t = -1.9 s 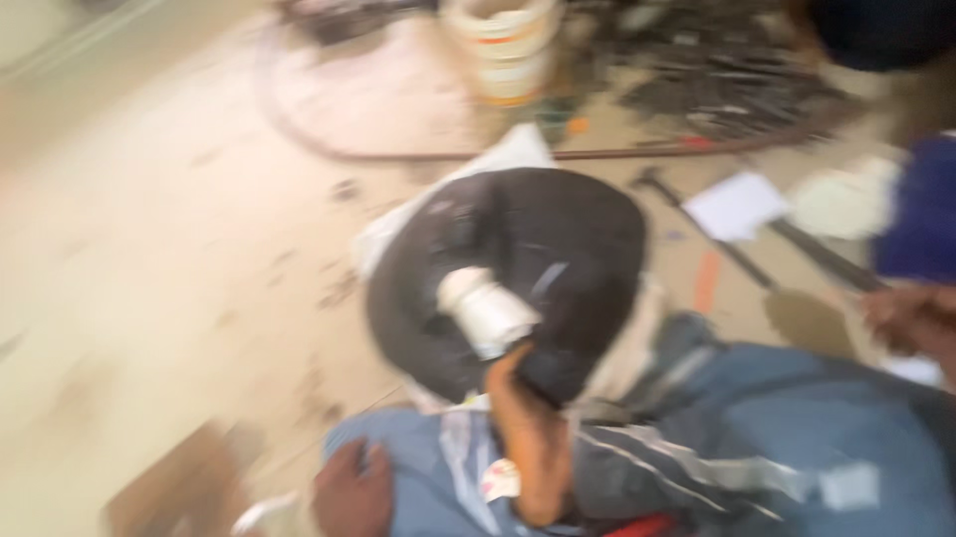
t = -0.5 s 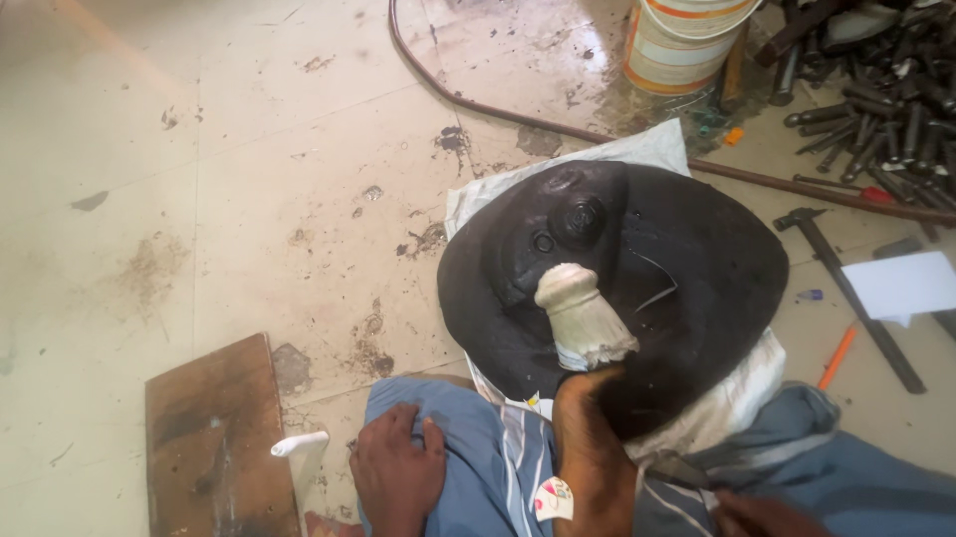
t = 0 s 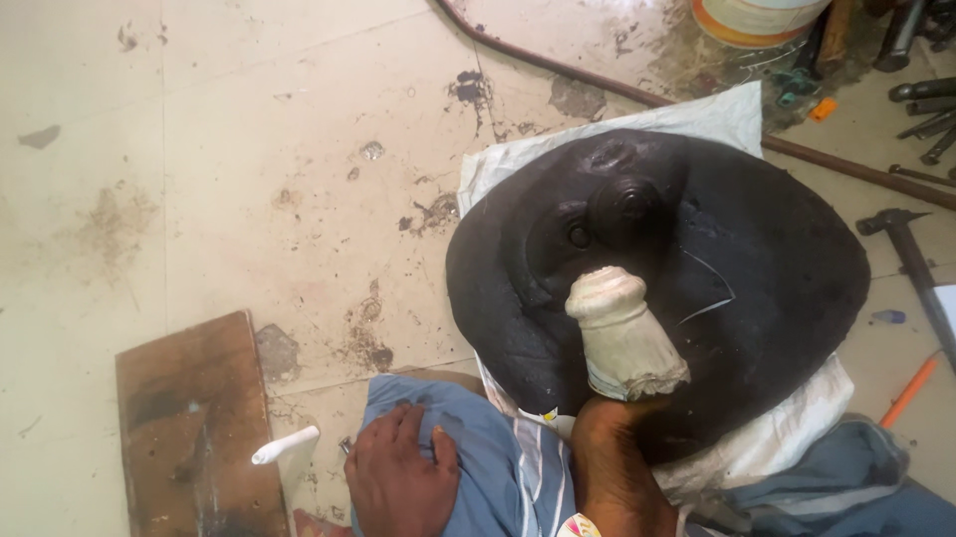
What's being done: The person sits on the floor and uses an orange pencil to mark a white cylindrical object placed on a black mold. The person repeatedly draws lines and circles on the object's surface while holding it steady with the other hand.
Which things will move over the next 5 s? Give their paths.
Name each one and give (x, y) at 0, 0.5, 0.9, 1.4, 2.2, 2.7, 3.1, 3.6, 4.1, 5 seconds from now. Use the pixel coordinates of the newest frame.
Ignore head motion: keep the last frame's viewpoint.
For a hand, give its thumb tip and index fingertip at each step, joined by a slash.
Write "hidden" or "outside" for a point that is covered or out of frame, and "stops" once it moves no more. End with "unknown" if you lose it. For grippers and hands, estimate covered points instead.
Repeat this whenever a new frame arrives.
small paper template: (577, 528) (577, 528) (577, 528) (591, 488) (647, 504) (653, 525) (679, 481) (627, 321) (634, 309) (641, 314)
left hand: (438, 430)/(417, 408) (443, 416)/(423, 397) (459, 417)/(437, 398) (454, 419)/(433, 397) outside/(639, 509) outside/(623, 473) (630, 511)/(625, 444) (587, 340)/(586, 324) (617, 326)/(613, 301) (633, 334)/(634, 309)

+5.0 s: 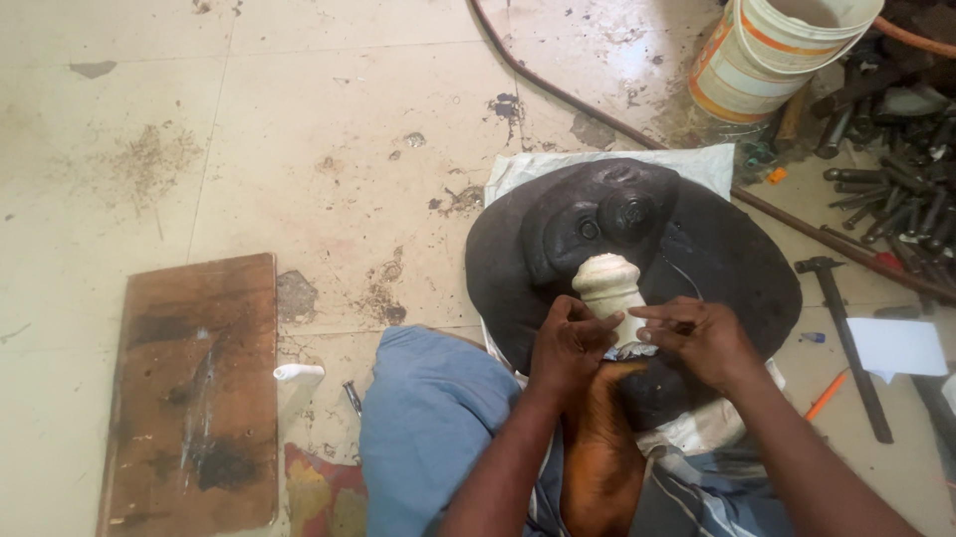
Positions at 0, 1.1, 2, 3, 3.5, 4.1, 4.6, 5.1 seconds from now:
small paper template: (623, 325) (634, 325) (633, 332) (635, 324) (631, 330) (635, 321) (646, 320) (652, 314)
left hand: (616, 339)/(621, 316) (612, 340)/(629, 316) (612, 341)/(629, 317) (626, 364)/(640, 334) (603, 370)/(605, 306) (599, 353)/(606, 271) (607, 340)/(616, 267) (616, 337)/(622, 266)
right hand: (642, 337)/(632, 311) (666, 330)/(658, 318) (653, 339)/(653, 326) (653, 340)/(654, 330) (655, 339)/(658, 328) (661, 334)/(663, 324) (671, 330)/(674, 321) (685, 328)/(686, 316)

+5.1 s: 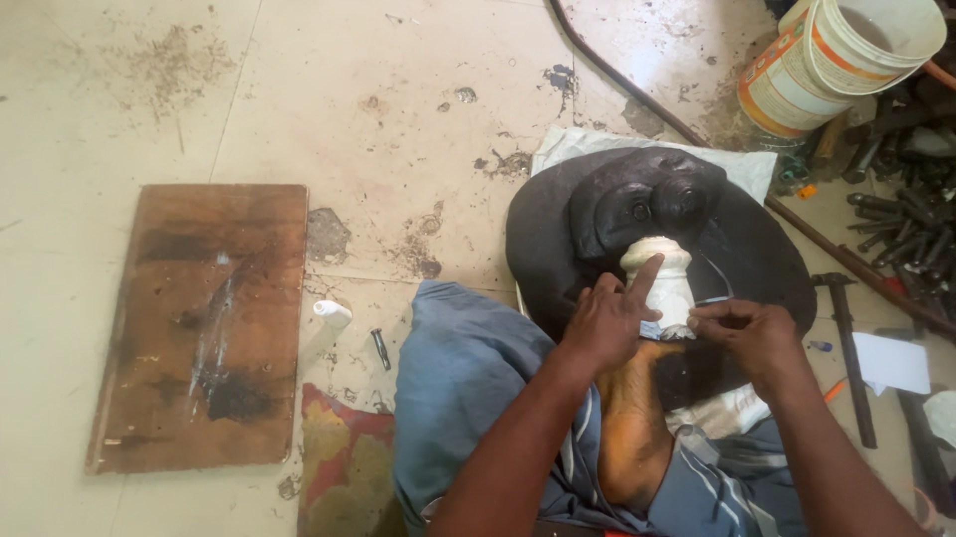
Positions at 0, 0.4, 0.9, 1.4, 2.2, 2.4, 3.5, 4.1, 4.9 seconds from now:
left hand: (636, 325)/(659, 257) (640, 316)/(676, 245) (653, 316)/(673, 236) (661, 313)/(678, 240) (663, 315)/(691, 274) (671, 304)/(680, 300) (657, 318)/(681, 304) (659, 321)/(681, 308) (652, 328)/(674, 314)
right hand: (697, 327)/(697, 316) (707, 327)/(705, 321) (717, 326)/(715, 318) (715, 321)/(713, 314) (707, 323)/(709, 316) (705, 324)/(705, 314) (687, 325)/(692, 320) (688, 323)/(687, 321) (681, 330)/(682, 330)

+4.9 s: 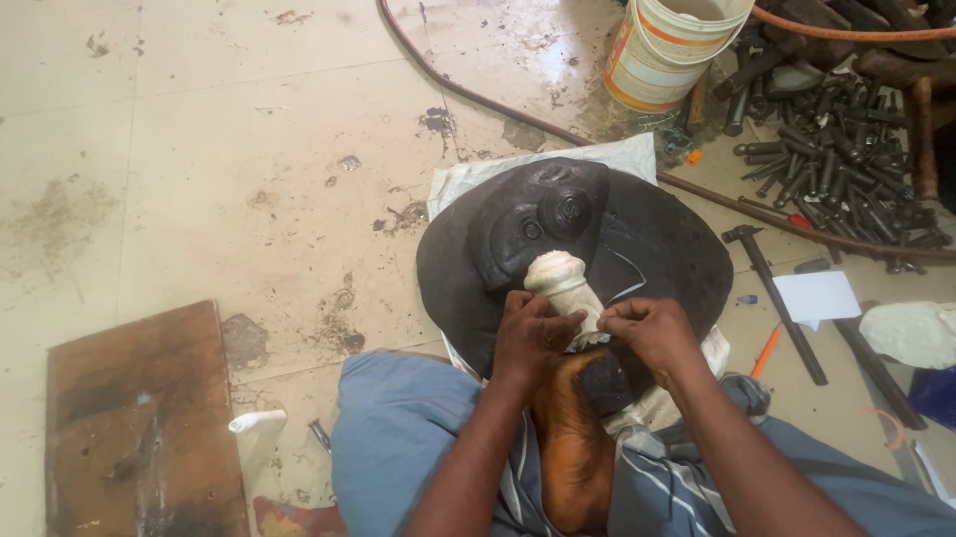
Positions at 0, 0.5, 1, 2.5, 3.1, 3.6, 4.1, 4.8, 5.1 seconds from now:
small paper template: (587, 321) (590, 322) (582, 325) (576, 317) (577, 320) (574, 324) (555, 322) (552, 312) (549, 311)
orange pencil: (765, 351) (765, 351) (765, 351) (765, 351) (765, 351) (765, 351) (753, 366) (650, 322) (640, 299)
left hand: (571, 333)/(584, 315) (574, 334)/(586, 317) (579, 342)/(529, 283) (590, 364)/(590, 325) (582, 365)/(578, 334) (584, 374)/(580, 331) (582, 375)/(569, 339) (586, 365)/(570, 324) (586, 363)/(568, 324)
right hand: (602, 324)/(605, 322) (613, 331)/(604, 318) (605, 335)/(600, 319) (600, 334)/(599, 323) (595, 338)/(589, 325) (755, 356)/(766, 345) (733, 359)/(734, 351) (597, 305)/(585, 292) (584, 308)/(580, 296)

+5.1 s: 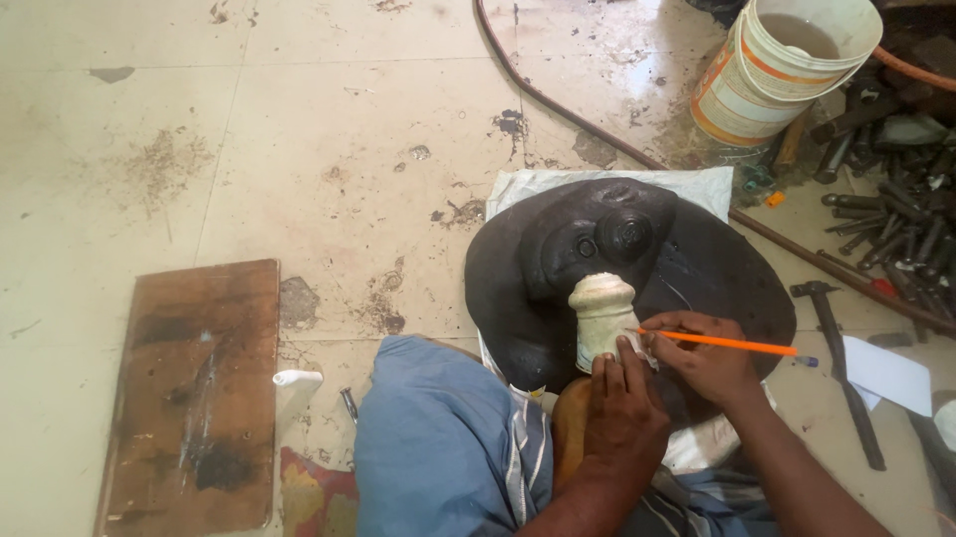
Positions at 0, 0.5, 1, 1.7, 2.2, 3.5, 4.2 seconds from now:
orange pencil: (717, 342) (708, 339) (711, 338) (723, 340) (734, 350) (740, 372) (741, 362)
right hand: (654, 340)/(651, 326) (651, 338)/(645, 326) (652, 339)/(648, 328) (652, 340)/(651, 332) (648, 344)/(648, 335) (657, 358)/(655, 346) (656, 369)/(657, 361)

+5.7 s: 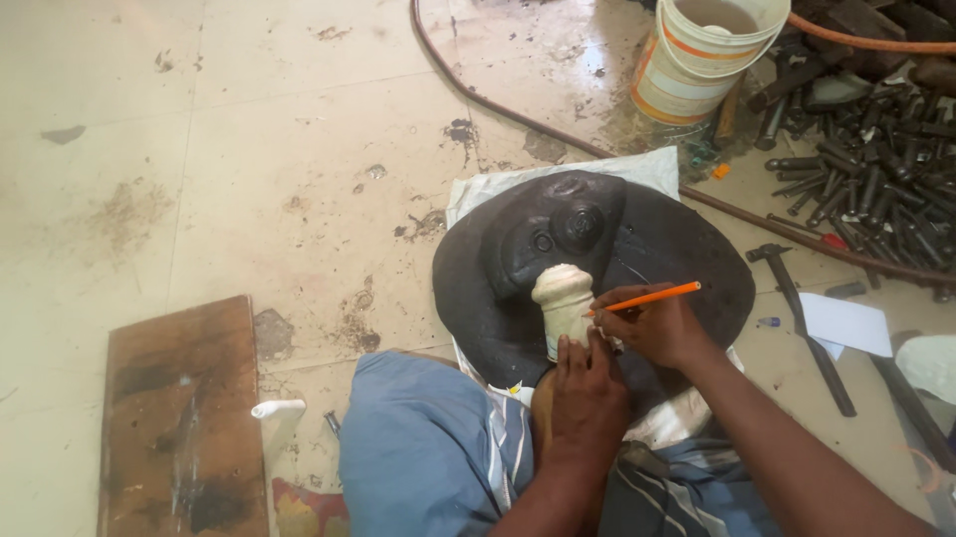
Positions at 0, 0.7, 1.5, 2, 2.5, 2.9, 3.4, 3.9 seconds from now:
small paper template: (578, 328) (593, 315) (598, 306) (600, 302) (599, 300) (601, 300) (605, 296) (610, 297)
orange pencil: (648, 298) (673, 283) (621, 282) (631, 262) (641, 259) (640, 266) (683, 258) (665, 278)
left hand: (609, 374)/(600, 334) (632, 370)/(616, 344) (658, 365)/(645, 330) (658, 361)/(647, 332) (659, 356)/(645, 327) (663, 355)/(650, 321) (659, 353)/(645, 323) (666, 358)/(651, 324)
right hand: (603, 316)/(599, 308) (616, 294)/(608, 287) (589, 319)/(591, 303) (598, 300)/(597, 288) (604, 294)/(606, 282) (606, 297)/(605, 288) (627, 277)/(623, 269) (618, 294)/(615, 282)

